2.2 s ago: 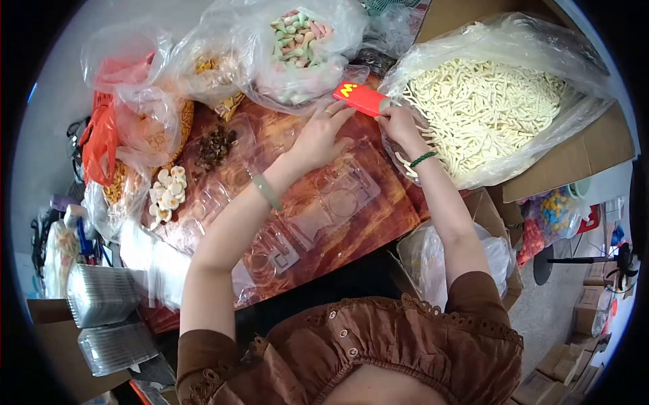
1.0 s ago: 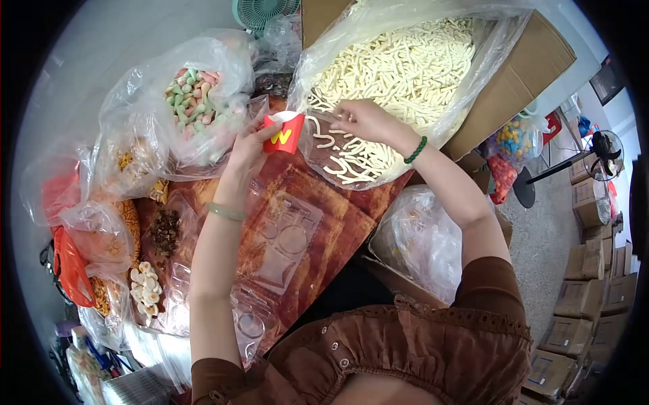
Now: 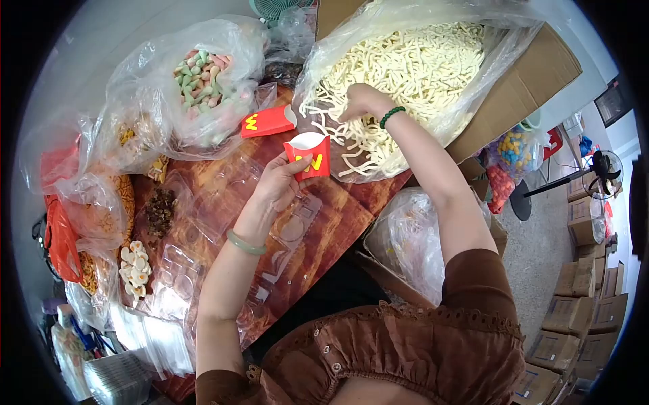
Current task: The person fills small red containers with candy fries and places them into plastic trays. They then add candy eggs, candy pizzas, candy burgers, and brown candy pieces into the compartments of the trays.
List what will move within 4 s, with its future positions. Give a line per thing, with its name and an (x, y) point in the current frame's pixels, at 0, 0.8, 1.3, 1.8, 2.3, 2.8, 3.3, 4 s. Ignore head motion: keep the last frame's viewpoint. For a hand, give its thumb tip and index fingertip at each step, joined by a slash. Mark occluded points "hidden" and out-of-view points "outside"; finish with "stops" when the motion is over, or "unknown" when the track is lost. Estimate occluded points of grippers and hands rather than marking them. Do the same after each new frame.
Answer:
red fry container: (308, 156) (329, 146) (329, 129) (332, 134) (334, 136) (330, 134) (328, 138) (302, 162)
bunch of candy fries: (340, 111) (328, 109) (320, 111) (332, 118) (333, 123) (327, 120) (326, 123) (300, 140)
left hand: (307, 153)/(311, 147) (330, 147)/(330, 139) (332, 128)/(332, 121) (336, 139)/(332, 130) (334, 137)/(333, 127) (323, 136)/(327, 124) (321, 139)/(327, 126) (309, 159)/(305, 143)
right hand: (345, 118)/(357, 103) (340, 113)/(339, 102) (332, 121)/(327, 114) (337, 122)/(333, 114) (336, 114)/(331, 108) (360, 122)/(351, 103) (355, 126)/(361, 129) (317, 145)/(309, 143)

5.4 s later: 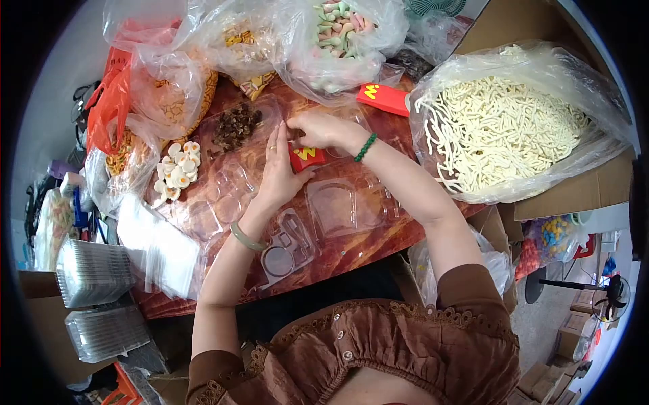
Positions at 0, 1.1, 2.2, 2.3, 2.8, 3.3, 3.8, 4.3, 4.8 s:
red fry container: (305, 155) (321, 153) stops
red fry container: (383, 98) (415, 93) (427, 145) (430, 146) (440, 140) (447, 142) (449, 139) (447, 133) (444, 138)
bunch of candy fries: hidden hidden (441, 123) (444, 121) (444, 120) (453, 122) (459, 127) (456, 127) (453, 127)
left hand: (311, 171)/(281, 122) (395, 116)/(401, 70) (431, 149)/(424, 136) (433, 149)/(426, 136) (446, 142)/(438, 129) (452, 143)/(446, 127) (452, 143)/(447, 124) (450, 134)/(448, 119) (448, 140)/(446, 124)
right hand: (297, 142)/(298, 134) (428, 110)/(431, 107) (444, 138)/(453, 133) (448, 135)/(456, 130) (450, 132)/(451, 122) (461, 140)/(458, 132) (468, 137)/(466, 128) (462, 134)/(456, 127) (464, 135)/(462, 131)

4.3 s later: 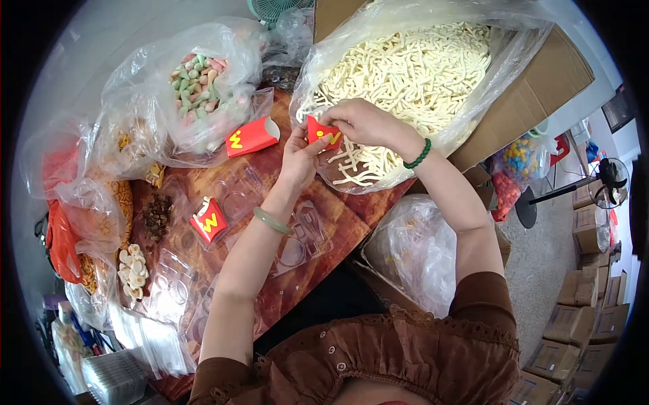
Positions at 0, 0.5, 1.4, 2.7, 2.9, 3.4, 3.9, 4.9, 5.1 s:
red fry container: (323, 135) (320, 144) (247, 268) (245, 257) stops
red fry container: (251, 137) (251, 137) (251, 137) (281, 117) (285, 126) (286, 140) (299, 147) (327, 137) (331, 138)
bunch of candy fries: (328, 124) (322, 127) hidden (247, 242) stops
bunch of candy fries: hidden hidden hidden hidden hidden (345, 123) (334, 125) (327, 119) (331, 116)
left hand: (325, 135)/(320, 120) (323, 143)/(316, 128) (274, 275)/(223, 235) (285, 120)/(280, 106) (283, 127)/(280, 117) (284, 140)/(281, 130) (300, 149)/(298, 140) (332, 141)/(325, 128) (338, 140)/(330, 125)
right hand: (336, 129)/(327, 125) (335, 130)/(332, 127) (251, 242)/(248, 238) (308, 117)/(314, 111) (371, 163)/(378, 144) (342, 124)/(360, 117) (337, 142)/(351, 132) (339, 128)/(336, 118) (340, 127)/(338, 117)

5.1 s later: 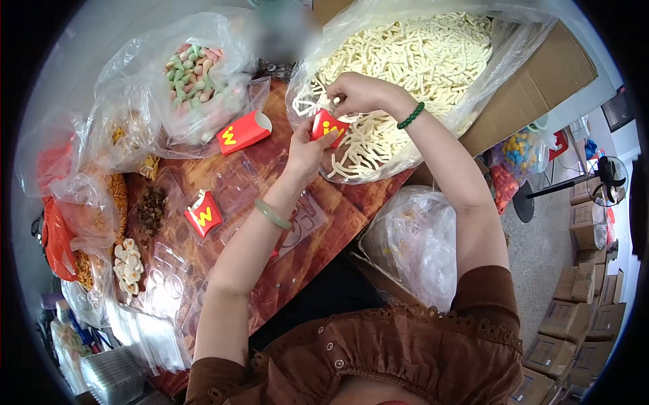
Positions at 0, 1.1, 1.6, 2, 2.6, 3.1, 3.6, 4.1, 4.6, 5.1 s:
red fry container: (329, 128) (332, 133) (324, 141) (310, 145) (299, 161) (286, 183) (251, 218) (205, 262) (159, 298) (148, 313)
bunch of candy fries: (329, 104) (332, 112) (327, 125) (311, 125) (297, 142) (277, 168) (233, 201) (190, 256) (141, 296) (132, 310)
left hand: (335, 129)/(327, 114) (338, 136)/(330, 122) (328, 143)/(321, 125) (315, 151)/(307, 129) (306, 164)/(293, 143) (289, 190)/(278, 165) (257, 225)/(243, 203) (211, 272)/(192, 254) (159, 304)/(150, 291) (146, 319)/(139, 309)
right hand: (337, 116)/(336, 106) (338, 118)/(337, 110) (324, 120)/(324, 115) (334, 88)/(339, 86) (309, 137)/(309, 128) (287, 178)/(282, 170) (253, 217)/(245, 214) (200, 253)/(190, 249) (154, 301)/(150, 295) (136, 311)/(134, 302)

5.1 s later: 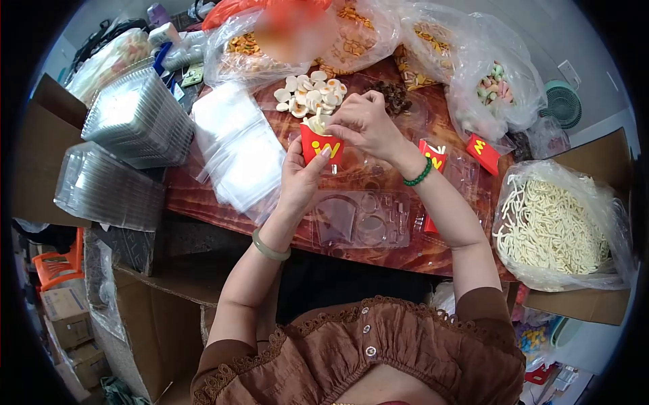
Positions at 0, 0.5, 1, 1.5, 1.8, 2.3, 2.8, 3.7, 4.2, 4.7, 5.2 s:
red fry container: (321, 146) (316, 159) (327, 150) stops
red fry container: (483, 153) (483, 153) (483, 153) (489, 161) (497, 165) (513, 165) (509, 206) (502, 207) (505, 214) (507, 217) (503, 206)
bunch of candy fries: (319, 125) (311, 143) hidden hidden hidden hidden hidden hidden hidden hidden hidden
bunch of candy fries: hidden hidden hidden hidden hidden (530, 193) (526, 217) (521, 212) (519, 219) (528, 213) (520, 213)
left hand: (326, 148)/(319, 132) (320, 174)/(291, 127) (352, 155)/(341, 108) (491, 176)/(510, 152) (491, 176)/(506, 153) (526, 174)/(522, 165) (521, 211)/(518, 204) (515, 213)/(512, 205) (517, 221)/(515, 212) (517, 224)/(515, 215) (516, 213)/(512, 203)
right hand: (331, 132)/(335, 126) (317, 155)/(317, 150) (417, 143)/(418, 131) (498, 176)/(497, 175) (508, 181)/(510, 183) (534, 200)/(534, 199) (525, 232)/(529, 230) (514, 229)/(523, 228) (519, 233)/(524, 227) (528, 226)/(532, 227) (516, 222)/(525, 223)

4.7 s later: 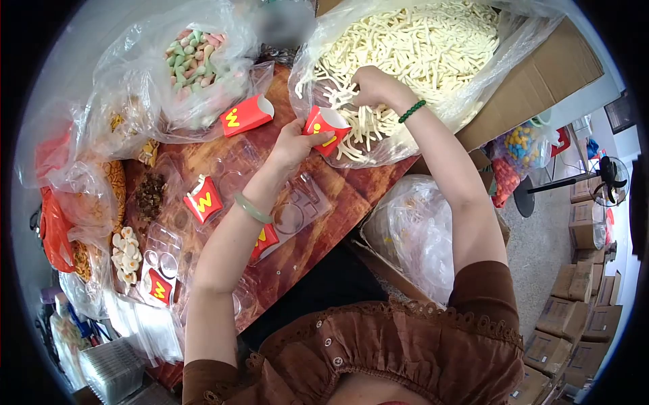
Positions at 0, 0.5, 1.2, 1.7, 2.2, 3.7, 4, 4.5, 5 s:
red fry container: (327, 129) (310, 127) (331, 128) (336, 114) (337, 113) (322, 112) (329, 124) (317, 142) (220, 215)
bunch of candy fries: (343, 95) (339, 103) (350, 94) (336, 92) (338, 94) (323, 93) (329, 103) (316, 122) (227, 178)
left hand: (330, 132)/(325, 122) (314, 127)/(308, 118) (335, 129)/(331, 117) (344, 117)/(332, 108) (346, 116)/(335, 103) (323, 117)/(316, 100) (325, 128)/(319, 107) (323, 143)/(312, 122) (240, 204)/(222, 185)
right hand: (358, 106)/(366, 98) (343, 118)/(358, 102) (364, 101)/(366, 89) (346, 104)/(342, 87) (348, 104)/(344, 91) (345, 67)/(350, 66) (350, 83)/(344, 97) (322, 125)/(318, 115) (239, 165)/(248, 152)

